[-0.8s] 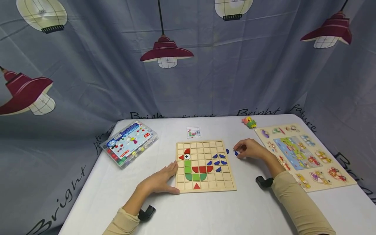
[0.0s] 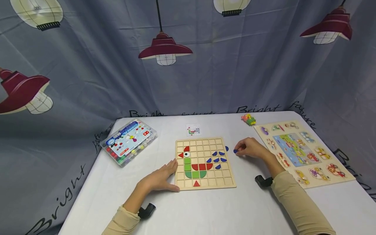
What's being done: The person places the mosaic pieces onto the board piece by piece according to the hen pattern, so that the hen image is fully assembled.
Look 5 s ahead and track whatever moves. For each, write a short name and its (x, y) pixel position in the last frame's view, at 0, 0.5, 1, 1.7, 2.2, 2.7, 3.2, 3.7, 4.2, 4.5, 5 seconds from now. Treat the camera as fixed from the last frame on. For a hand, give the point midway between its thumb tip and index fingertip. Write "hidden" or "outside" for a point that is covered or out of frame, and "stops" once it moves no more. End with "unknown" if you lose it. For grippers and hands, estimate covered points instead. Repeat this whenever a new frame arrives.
blue semicircle mosaic piece: (236, 151) (233, 154) (227, 162) (224, 166) stops
right hand: (240, 153) (238, 156) (233, 164) (229, 169) (229, 169) (229, 169) (232, 166) (233, 156) (232, 151) stops

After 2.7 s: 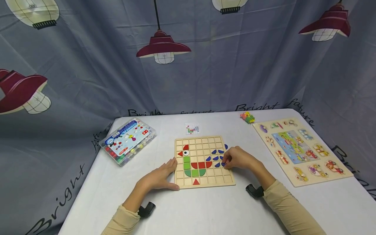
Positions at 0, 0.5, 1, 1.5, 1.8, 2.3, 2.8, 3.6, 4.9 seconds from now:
blue semicircle mosaic piece: (226, 146) (226, 146) (226, 146) (227, 147) (228, 148) (228, 149) (230, 150) (232, 153) (226, 169)
right hand: (228, 167) (231, 165) (232, 154) (231, 149) (232, 150) (232, 151) (234, 153) (236, 155) (230, 172)

